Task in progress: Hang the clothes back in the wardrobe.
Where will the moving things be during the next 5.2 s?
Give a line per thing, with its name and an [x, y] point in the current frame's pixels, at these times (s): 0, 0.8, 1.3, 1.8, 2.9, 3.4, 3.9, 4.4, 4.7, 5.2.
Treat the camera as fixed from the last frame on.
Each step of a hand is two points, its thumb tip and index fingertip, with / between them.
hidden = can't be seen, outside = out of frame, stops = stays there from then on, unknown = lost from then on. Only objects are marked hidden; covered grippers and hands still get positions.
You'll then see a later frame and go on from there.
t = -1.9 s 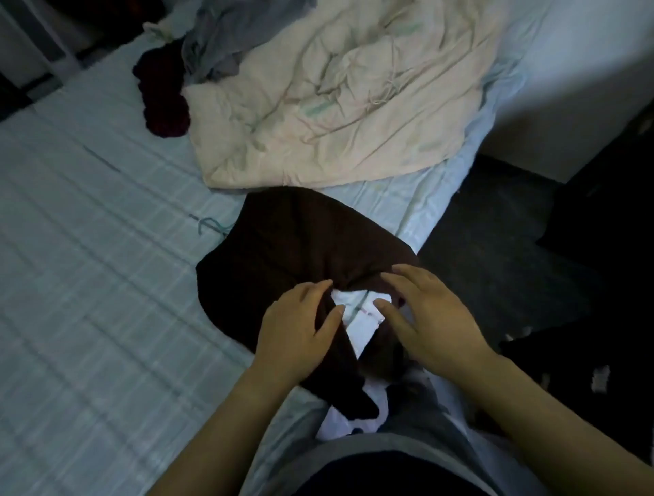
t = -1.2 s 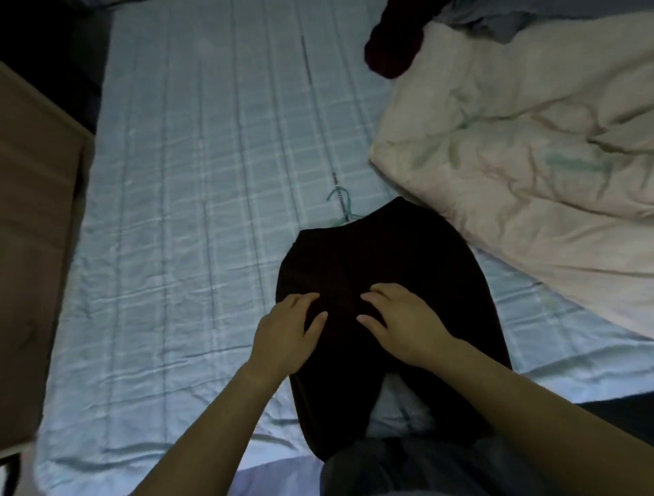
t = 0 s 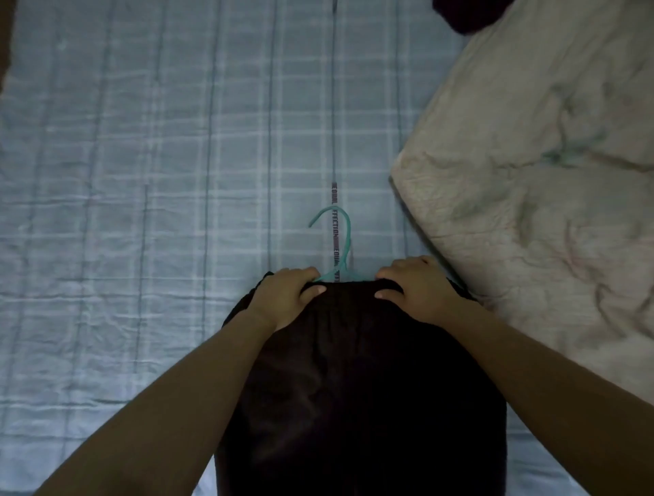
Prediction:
dark brown trousers on teal hanger: [358, 384] outside outside outside hidden hidden hidden hidden hidden hidden
left hand: [322, 285]/[315, 289] outside unknown
right hand: [373, 290]/[376, 279] outside unknown

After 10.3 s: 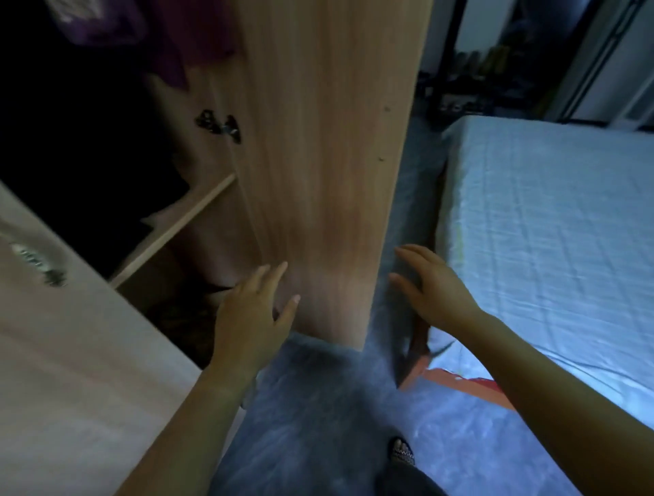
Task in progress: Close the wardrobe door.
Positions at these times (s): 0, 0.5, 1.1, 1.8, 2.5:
wooden wardrobe door: [317, 164] [317, 164] [302, 134] [223, 183] [146, 176]
left hand: [298, 295]/[282, 263] [384, 231]/[358, 218] [382, 200]/[351, 197] [324, 229]/[288, 229] [137, 253]/[72, 247]
right hand: [389, 274]/[396, 249] [417, 177]/[415, 154] [401, 144]/[385, 145] [314, 189]/[297, 168] [148, 213]/[117, 159]

